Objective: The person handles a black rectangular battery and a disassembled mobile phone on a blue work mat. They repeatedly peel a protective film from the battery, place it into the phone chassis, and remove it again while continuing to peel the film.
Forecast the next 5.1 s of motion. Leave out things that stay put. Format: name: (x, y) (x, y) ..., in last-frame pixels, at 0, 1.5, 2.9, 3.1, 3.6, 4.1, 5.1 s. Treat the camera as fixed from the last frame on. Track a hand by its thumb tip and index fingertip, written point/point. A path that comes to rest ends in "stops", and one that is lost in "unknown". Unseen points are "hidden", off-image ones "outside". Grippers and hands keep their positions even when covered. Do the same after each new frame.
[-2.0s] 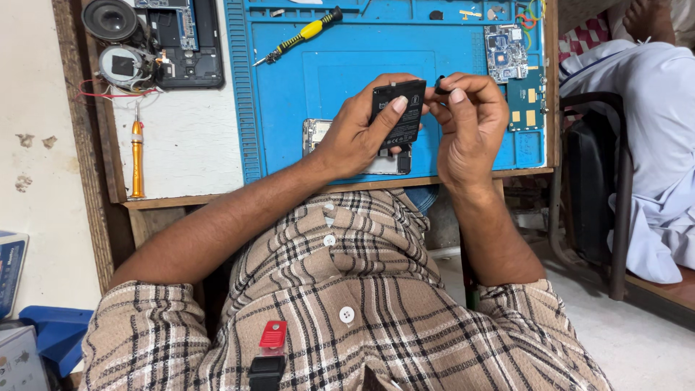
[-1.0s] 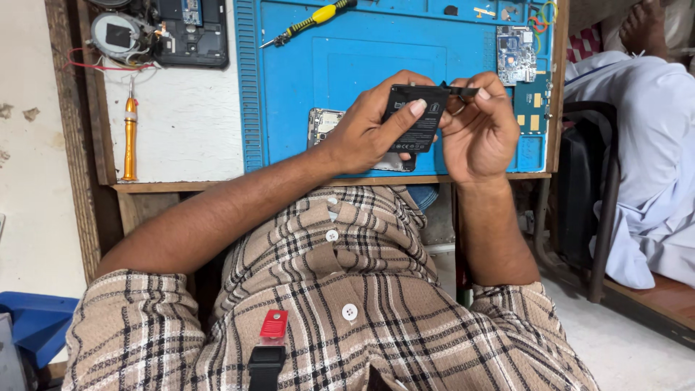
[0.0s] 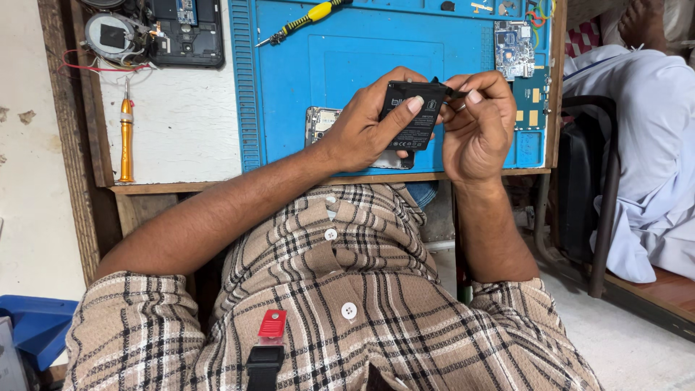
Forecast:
black rectangular phone battery: (412, 115) (412, 118) (413, 108) (415, 106) (423, 115) (431, 119) (437, 151)
left hand: (418, 100)/(431, 97) (419, 102)/(431, 99) (427, 102)/(437, 83) (423, 95)/(435, 82) (424, 101)/(433, 99) (430, 124)/(435, 113) (416, 139)/(432, 124)
right hand: (474, 92)/(469, 90) (469, 92)/(465, 90) (438, 104)/(435, 77) (432, 110)/(427, 80) (458, 101)/(472, 90) (435, 119)/(452, 105) (462, 145)/(453, 131)

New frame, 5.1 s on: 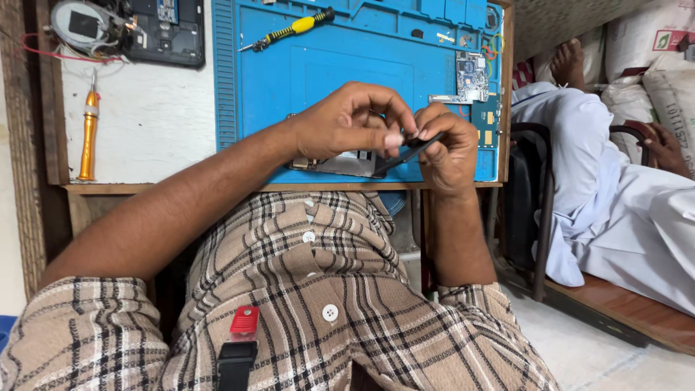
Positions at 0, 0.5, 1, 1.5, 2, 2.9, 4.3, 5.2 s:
black rectangular phone battery: (410, 153) (412, 150) (391, 170) (404, 93) (403, 108) (405, 111) (393, 119) (387, 117)
left hand: (393, 140)/(407, 129) (398, 138)/(397, 131) (396, 149)/(403, 146) (393, 90)/(380, 84) (393, 90)/(397, 86) (395, 90)/(403, 88) (389, 98)/(386, 102) (388, 95)/(386, 98)
right hand: (433, 148)/(423, 137) (429, 151)/(427, 139) (422, 167)/(420, 162) (403, 109)/(414, 83) (405, 108)/(432, 70) (421, 88)/(435, 69) (402, 103)/(406, 97) (402, 104)/(408, 91)

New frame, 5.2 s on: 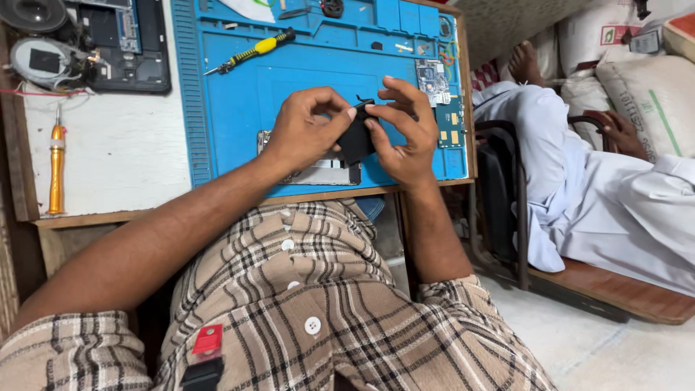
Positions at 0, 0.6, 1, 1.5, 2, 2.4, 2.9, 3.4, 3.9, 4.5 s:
right hand: (369, 121)/(373, 108) (370, 123)/(376, 111) (368, 117)/(368, 109) (371, 120)/(378, 114) (383, 119)/(382, 120) (384, 120)/(379, 123) (371, 129)/(392, 100) (375, 123)/(385, 97) (375, 117)/(379, 109) (374, 117)/(379, 110)

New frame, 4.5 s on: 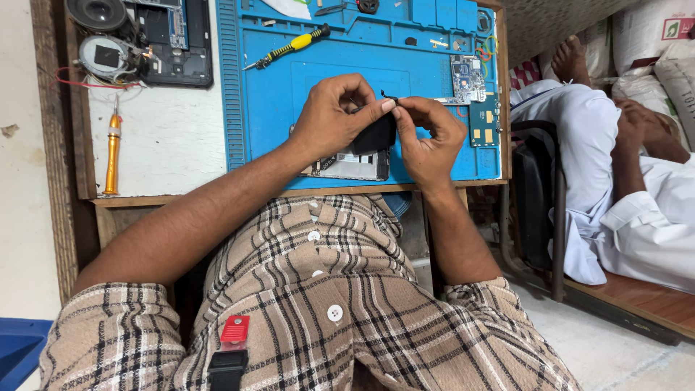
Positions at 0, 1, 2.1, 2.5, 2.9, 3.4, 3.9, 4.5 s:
left hand: (389, 106)/(374, 112) (380, 125)/(374, 109) (383, 120)/(377, 107) (385, 118)/(378, 105) (385, 116)/(378, 104) (380, 103)/(378, 103) (386, 104)/(389, 102) (387, 104)/(387, 92)
right hand: (396, 109)/(401, 102) (404, 110)/(408, 108) (410, 103)/(408, 105) (409, 101)/(410, 105) (409, 102)/(410, 106) (410, 105)/(409, 107) (411, 113)/(407, 113) (404, 112)/(404, 108)

